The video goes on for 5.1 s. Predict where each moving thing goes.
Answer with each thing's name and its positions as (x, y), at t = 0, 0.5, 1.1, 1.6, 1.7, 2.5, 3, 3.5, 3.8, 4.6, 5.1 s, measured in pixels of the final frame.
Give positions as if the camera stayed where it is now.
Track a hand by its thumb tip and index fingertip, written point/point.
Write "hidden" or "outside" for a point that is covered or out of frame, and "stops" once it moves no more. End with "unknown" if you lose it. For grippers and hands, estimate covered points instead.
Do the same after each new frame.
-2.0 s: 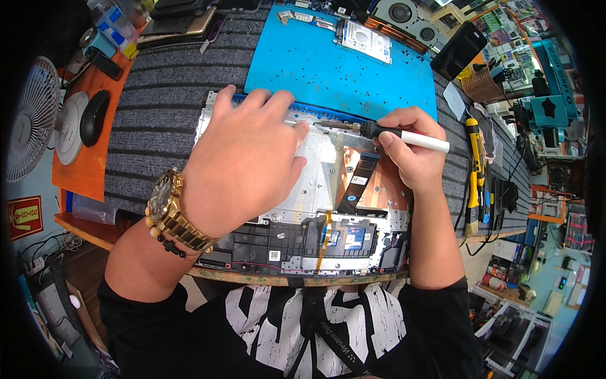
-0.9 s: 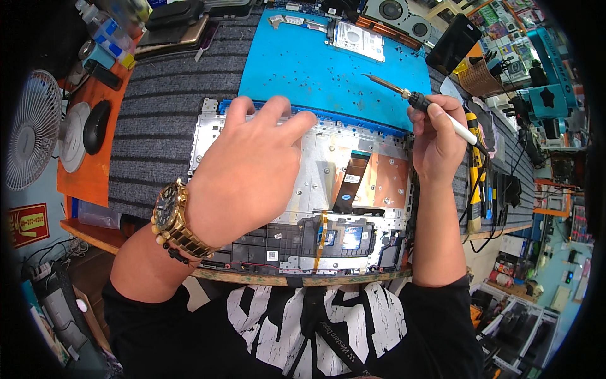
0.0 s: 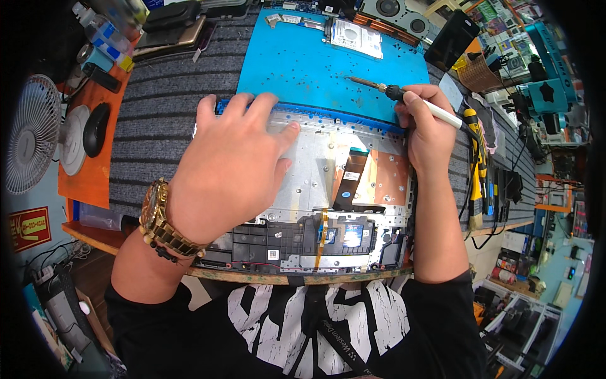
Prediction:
soldering iron with white and black handle: (402, 96) (395, 94) (390, 107) (373, 123) (370, 123) stops
left hand: (275, 161)/(289, 130) (277, 160)/(290, 130) (282, 160)/(287, 130) (286, 158)/(284, 125) (287, 160)/(284, 124) (286, 157)/(284, 124) stops
right hand: (407, 94)/(405, 92) (396, 93)/(396, 91) (395, 107)/(394, 99) (374, 126)/(375, 116) (371, 127)/(373, 118) (367, 127)/(368, 117) stops

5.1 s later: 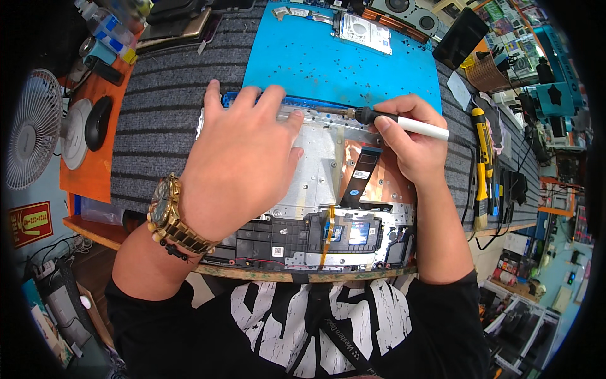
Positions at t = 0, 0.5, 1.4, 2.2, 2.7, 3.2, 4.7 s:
soldering iron with white and black handle: (376, 117) (376, 118) (412, 102) (423, 87) (398, 92) (391, 94) (389, 97)
right hand: (375, 122)/(377, 112) (376, 122)/(377, 112) (420, 105)/(418, 96) (432, 87)/(428, 82) (401, 93)/(399, 86) (393, 97)/(392, 90) (390, 101)/(390, 92)

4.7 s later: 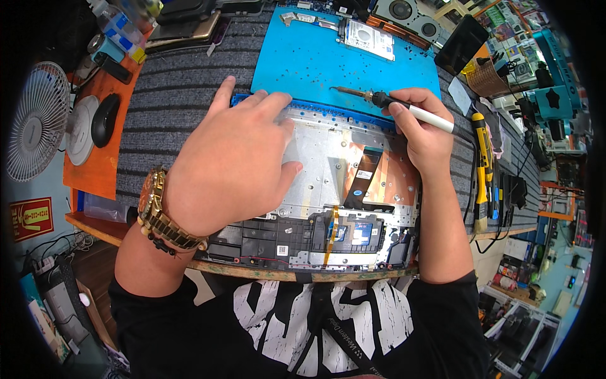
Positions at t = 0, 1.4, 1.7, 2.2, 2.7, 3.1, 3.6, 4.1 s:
soldering iron with white and black handle: (391, 102) (414, 82) (382, 105) (370, 112) stops
right hand: (392, 106)/(392, 97) (422, 92)/(421, 73) (383, 111)/(380, 93) (374, 119)/(369, 103) unknown

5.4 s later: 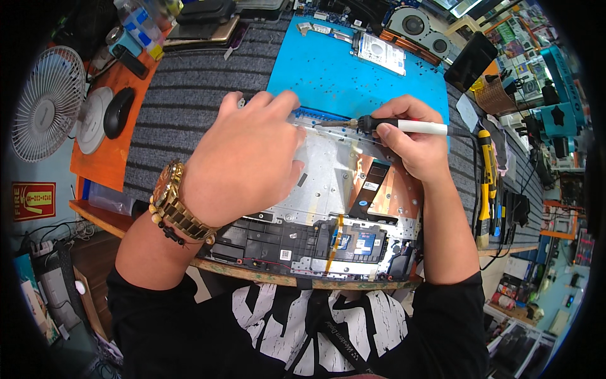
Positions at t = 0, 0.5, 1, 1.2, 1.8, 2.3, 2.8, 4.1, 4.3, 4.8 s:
soldering iron with white and black handle: (378, 124) (377, 124) (377, 125) (379, 124) (378, 124) (378, 124) (376, 127) (425, 90) stops
right hand: (379, 128)/(377, 117) (378, 129)/(375, 119) (379, 129)/(375, 119) (377, 128)/(376, 117) (377, 128)/(375, 118) (377, 128)/(375, 117) (377, 131)/(374, 120) (433, 91)/(429, 86) (434, 90)/(429, 85) (437, 89)/(431, 84)

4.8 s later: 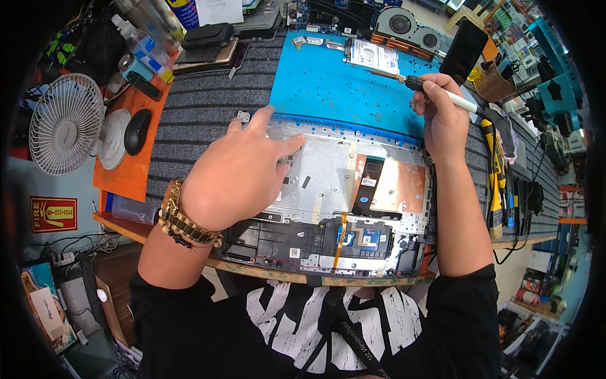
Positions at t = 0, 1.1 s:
soldering iron with white and black handle: (419, 85) (441, 75)
left hand: (277, 167)/(298, 141) (264, 117)/(243, 106)
right hand: (428, 83)/(422, 80) (449, 72)/(443, 71)

